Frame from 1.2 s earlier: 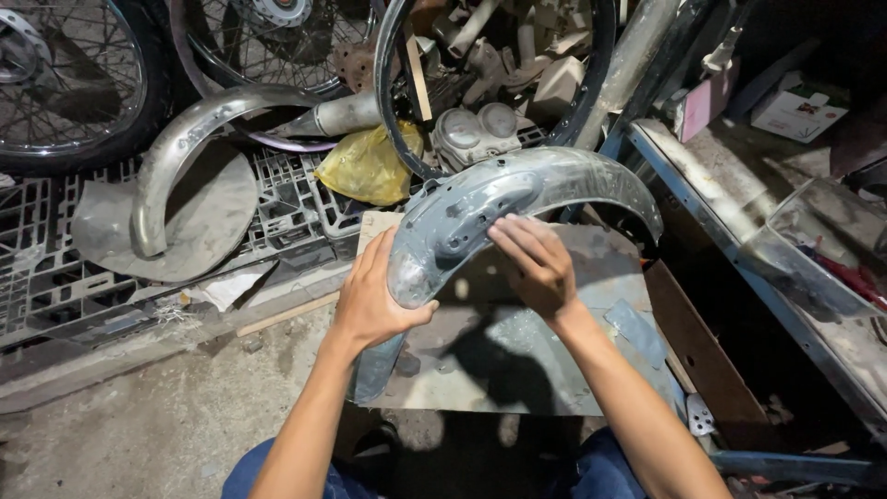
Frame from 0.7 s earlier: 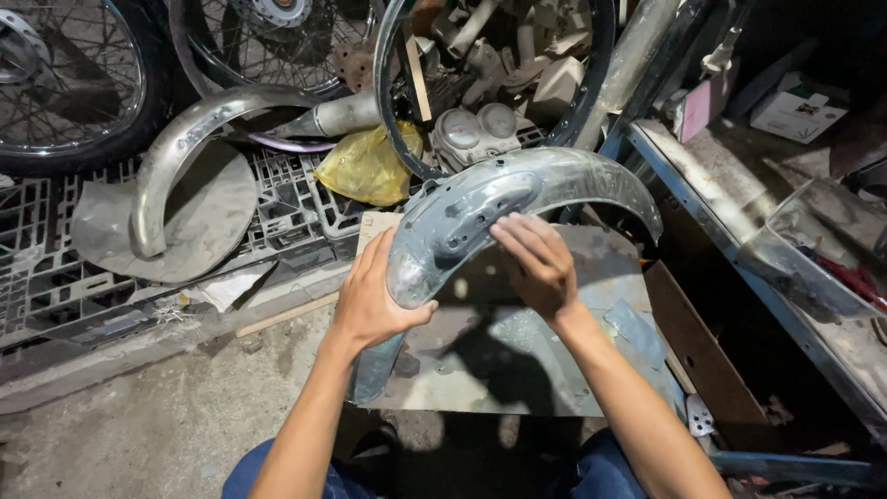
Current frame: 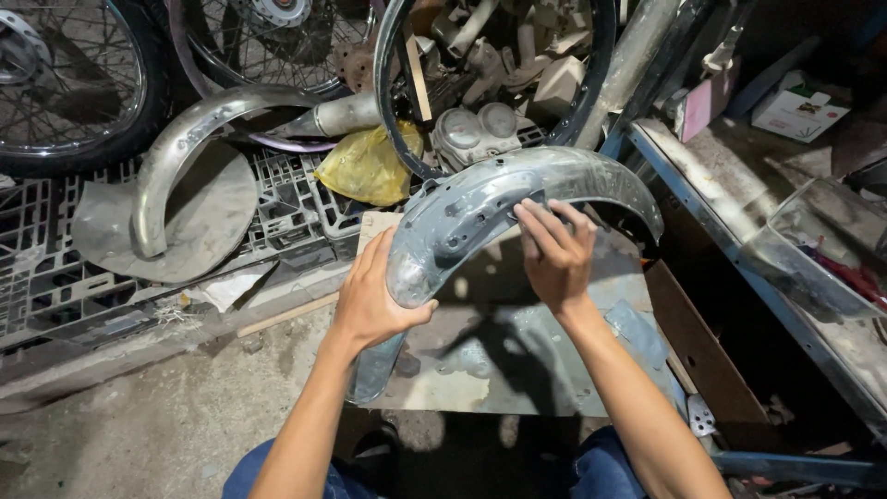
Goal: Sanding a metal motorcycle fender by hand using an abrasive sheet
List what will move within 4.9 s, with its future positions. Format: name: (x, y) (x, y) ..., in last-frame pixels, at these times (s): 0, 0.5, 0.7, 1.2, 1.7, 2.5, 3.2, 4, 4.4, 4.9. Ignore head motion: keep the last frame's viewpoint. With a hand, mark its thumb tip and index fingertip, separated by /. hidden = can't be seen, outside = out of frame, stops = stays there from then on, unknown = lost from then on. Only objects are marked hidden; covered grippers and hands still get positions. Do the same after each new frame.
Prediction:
dark abrasive sheet: (531, 201) (533, 200) (505, 221) (509, 217) (506, 219) (534, 196) (504, 219) (530, 199) stops
right hand: (523, 220)/(514, 209) (527, 216)/(518, 206) (495, 240)/(486, 232) (503, 230)/(495, 221) (499, 233)/(489, 225) (528, 211)/(519, 202) (497, 233)/(490, 226) (524, 216)/(517, 203) stops

